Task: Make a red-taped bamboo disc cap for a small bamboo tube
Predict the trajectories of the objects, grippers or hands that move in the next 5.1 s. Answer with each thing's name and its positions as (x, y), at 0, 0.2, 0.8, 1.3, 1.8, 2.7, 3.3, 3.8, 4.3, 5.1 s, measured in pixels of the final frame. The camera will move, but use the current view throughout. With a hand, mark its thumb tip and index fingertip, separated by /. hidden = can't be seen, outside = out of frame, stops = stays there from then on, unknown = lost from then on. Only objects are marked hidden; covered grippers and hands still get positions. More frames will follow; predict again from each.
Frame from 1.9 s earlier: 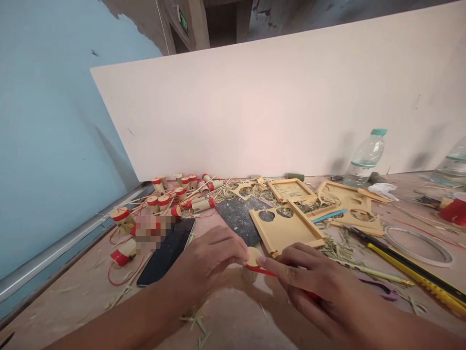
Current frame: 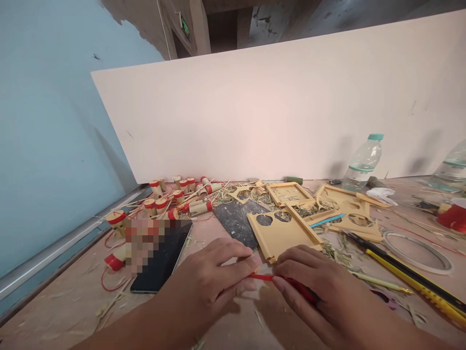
small bamboo tube with disc cap: (249, 267) (250, 268) (250, 266) (250, 262) (250, 263) (249, 257) (255, 266) (256, 274) (254, 270) (260, 276)
red tape roll: (301, 290) (300, 286) (296, 278) (293, 275) (290, 267) (287, 267) (295, 267) (296, 276) stops
left hand: (250, 277)/(263, 268) (248, 274)/(262, 268) (255, 277)/(267, 272) (253, 268)/(264, 255) (252, 264)/(267, 255) (258, 266)/(261, 247) (256, 275)/(270, 263) (262, 288)/(275, 280) (259, 284)/(265, 260) (262, 282)/(272, 279)
right hand: (277, 277)/(272, 293) (279, 275)/(272, 290) (277, 268)/(274, 283) (274, 267)/(283, 287) (271, 261)/(278, 278) (270, 259)/(274, 272) (275, 264)/(283, 281) (276, 269)/(275, 279) (281, 279)/(278, 286) (278, 271)/(281, 281)

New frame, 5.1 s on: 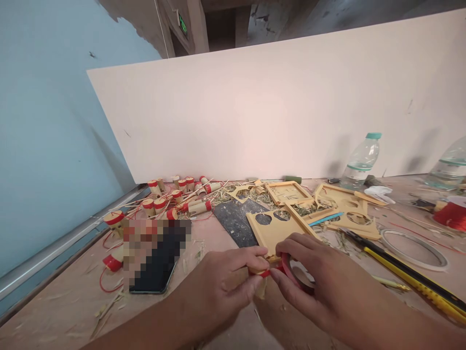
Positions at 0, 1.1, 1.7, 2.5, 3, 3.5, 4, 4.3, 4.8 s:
small bamboo tube with disc cap: (259, 275) (258, 265) (260, 265) (258, 261) (261, 276) (261, 286) (261, 286) stops
red tape roll: (297, 273) (296, 266) (296, 264) (299, 271) (301, 273) (299, 287) (298, 290) (297, 289) (299, 283)
left hand: (261, 281)/(272, 277) (262, 273)/(268, 259) (260, 273)/(269, 260) (266, 271)/(263, 252) (269, 290)/(271, 269) (266, 302)/(278, 276) (282, 306)/(275, 267) (282, 304)/(263, 254) (272, 299)/(267, 269)
right hand: (278, 269)/(281, 279) (280, 264)/(279, 267) (281, 264)/(287, 273) (279, 284)/(277, 273) (284, 277)/(285, 283) (285, 285)/(282, 285) (285, 290)/(283, 288) (282, 286)/(281, 284) (282, 283)/(282, 282)

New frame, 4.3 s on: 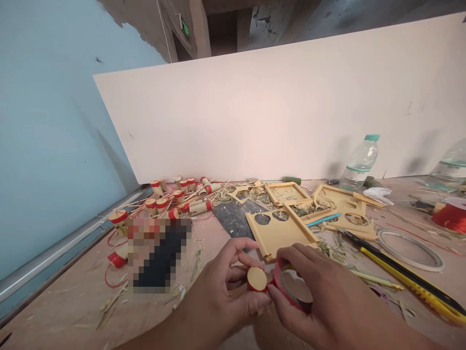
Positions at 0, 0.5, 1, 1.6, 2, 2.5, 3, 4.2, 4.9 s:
small bamboo tube with disc cap: (256, 280) (255, 280) (254, 274) (258, 277) (258, 274) (253, 278) (254, 282) (255, 283) (233, 255)
red tape roll: (293, 286) (294, 281) (295, 277) (297, 285) (297, 283) (298, 286) (298, 281) (276, 326) (239, 301)
pink thread snips: (376, 295) (376, 295) (376, 295) (376, 295) (376, 295) (376, 295) (376, 295) (376, 295) (336, 285)
left hand: (276, 299)/(260, 252) (267, 294)/(263, 266) (265, 288)/(257, 245) (266, 286)/(260, 252) (268, 285)/(273, 259) (272, 298)/(272, 267) (274, 305)/(269, 272) (263, 305)/(255, 305) (247, 268)/(246, 263)
right hand: (279, 283)/(277, 281) (278, 280)/(278, 279) (280, 274)/(278, 273) (282, 284)/(276, 273) (282, 281)/(279, 279) (281, 286)/(278, 280) (282, 286)/(281, 281) (268, 306)/(260, 280) unknown

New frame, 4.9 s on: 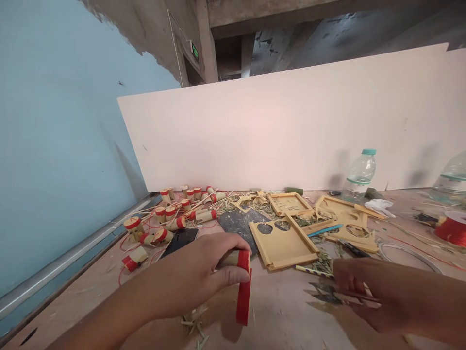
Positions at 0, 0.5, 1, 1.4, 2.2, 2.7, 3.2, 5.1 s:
small bamboo tube with disc cap: (237, 260) (239, 263) (246, 266) (253, 275) (243, 253) (241, 256) (237, 253) (228, 258)
red tape roll: (243, 301) (249, 306) (253, 307) (263, 314) (258, 311) (258, 311) (258, 311) hidden
pink thread snips: (330, 289) (311, 283) (290, 295) (293, 297) (306, 262) (303, 269) (284, 285) (299, 279)
left hand: (250, 272)/(249, 268) (251, 274)/(256, 267) (257, 277)/(263, 267) (267, 289)/(271, 278) (251, 243)/(258, 253) (254, 244)/(248, 266) (260, 257)/(247, 265) (234, 225)/(239, 248)

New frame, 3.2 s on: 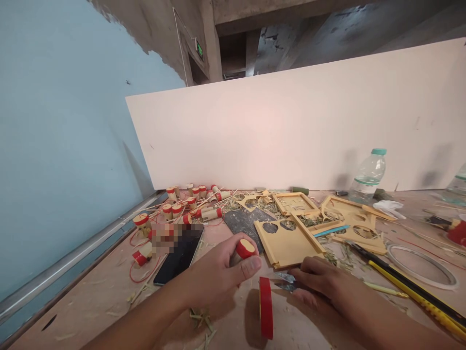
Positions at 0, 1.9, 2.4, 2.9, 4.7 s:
small bamboo tube with disc cap: (244, 251) (235, 255) (238, 258) (234, 254) (243, 252)
red tape roll: (266, 307) hidden hidden outside outside
pink thread snips: (290, 283) (305, 278) stops
left hand: (267, 255)/(254, 263) (241, 223)/(246, 246) (240, 224)/(250, 243) (253, 238)/(245, 252) (246, 260)/(249, 250)

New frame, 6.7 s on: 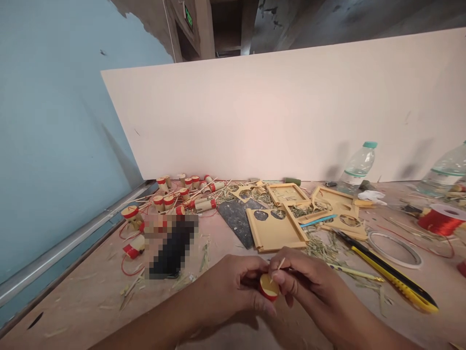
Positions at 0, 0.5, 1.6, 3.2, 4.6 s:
left hand: (280, 322)/(289, 294) (281, 325)/(285, 292) (280, 319)/(274, 303) (280, 323)/(270, 304) (179, 230)/(177, 219)
right hand: (269, 269)/(277, 292) (268, 271)/(274, 294) (268, 276)/(269, 298) unknown

